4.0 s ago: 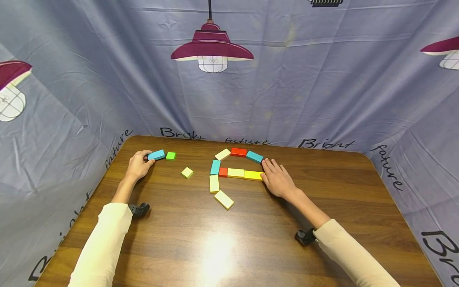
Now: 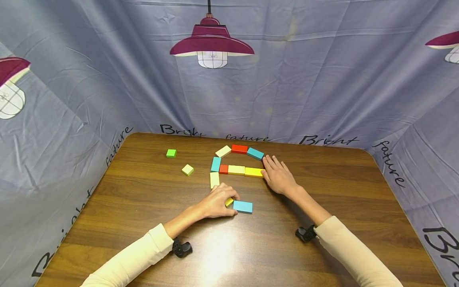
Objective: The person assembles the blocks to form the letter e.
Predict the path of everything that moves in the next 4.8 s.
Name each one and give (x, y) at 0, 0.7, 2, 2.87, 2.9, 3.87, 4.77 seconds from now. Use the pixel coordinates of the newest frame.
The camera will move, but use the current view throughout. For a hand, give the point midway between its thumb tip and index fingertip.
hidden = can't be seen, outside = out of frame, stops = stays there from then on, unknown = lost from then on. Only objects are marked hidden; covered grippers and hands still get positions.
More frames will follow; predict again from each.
small pale yellow square block: (187, 170) (187, 170) (214, 171) (262, 209) (262, 210) (259, 209) (258, 209)
left hand: (242, 209) (240, 201) (216, 174) (264, 211) (264, 211) (260, 212) (258, 212)

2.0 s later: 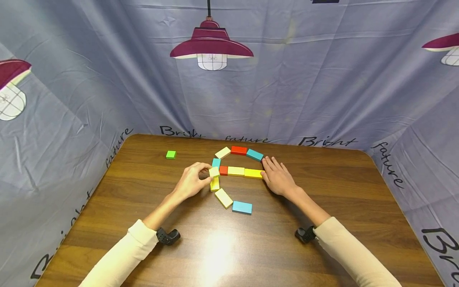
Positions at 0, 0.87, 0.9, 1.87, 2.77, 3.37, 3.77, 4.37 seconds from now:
small pale yellow square block: (214, 172) (262, 210) (262, 211) (258, 210) stops
left hand: (216, 175) (264, 211) (264, 212) (260, 213) (258, 213) (244, 186) (203, 157) (177, 150)

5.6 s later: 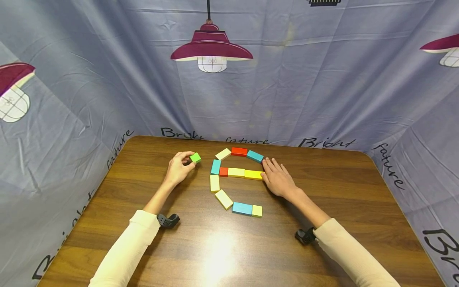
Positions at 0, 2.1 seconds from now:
small green square block: (195, 158) (268, 211)
left hand: (199, 159) (271, 212)

